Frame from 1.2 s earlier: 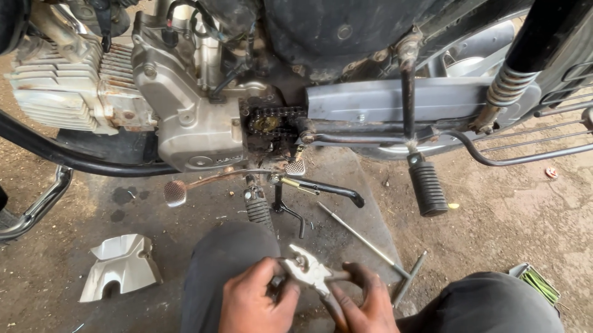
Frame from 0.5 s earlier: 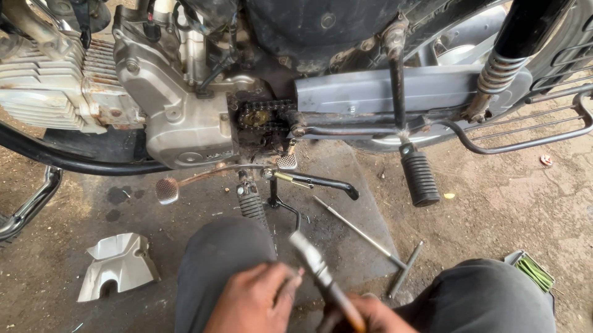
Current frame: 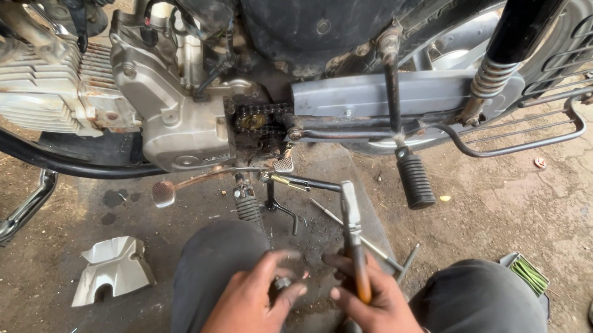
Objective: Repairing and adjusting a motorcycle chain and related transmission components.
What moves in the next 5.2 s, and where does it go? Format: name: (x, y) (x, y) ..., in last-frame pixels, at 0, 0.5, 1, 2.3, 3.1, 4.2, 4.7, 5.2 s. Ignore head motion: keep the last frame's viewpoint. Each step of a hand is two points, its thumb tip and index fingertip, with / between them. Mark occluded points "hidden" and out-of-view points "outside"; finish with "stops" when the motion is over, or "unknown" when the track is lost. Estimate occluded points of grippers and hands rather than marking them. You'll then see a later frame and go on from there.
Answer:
pliers with orange handles: (356, 245) (317, 261) (332, 249) (297, 269) (331, 293) hidden hidden hidden
small dark metal part: (283, 283) (288, 283) (296, 283) hidden (257, 276) hidden (262, 279) (237, 250)
left hand: (302, 289)/(298, 254) (304, 298)/(301, 258) (304, 296)/(305, 279) (298, 285)/(296, 259) (269, 269)/(266, 261) (283, 269)/(280, 273) (277, 273)/(273, 269) (254, 247)/(251, 235)
right hand: (334, 298)/(327, 265) (315, 299)/(311, 282) (316, 284)/(316, 271) (309, 279)/(314, 263) (333, 300)/(328, 284) unknown

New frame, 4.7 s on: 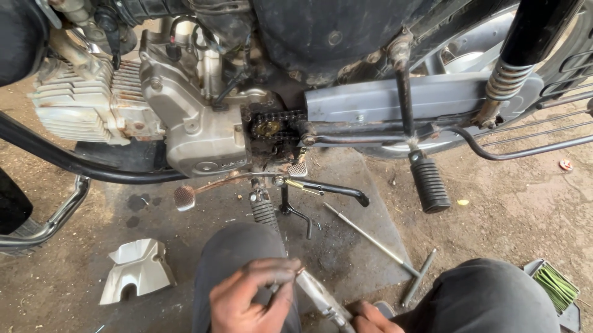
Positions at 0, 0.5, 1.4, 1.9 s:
small dark metal part: (274, 286) (251, 256) (246, 263) (259, 245)
left hand: (289, 280)/(286, 277) (267, 254)/(264, 242) (266, 258)/(269, 244) (282, 242)/(281, 237)

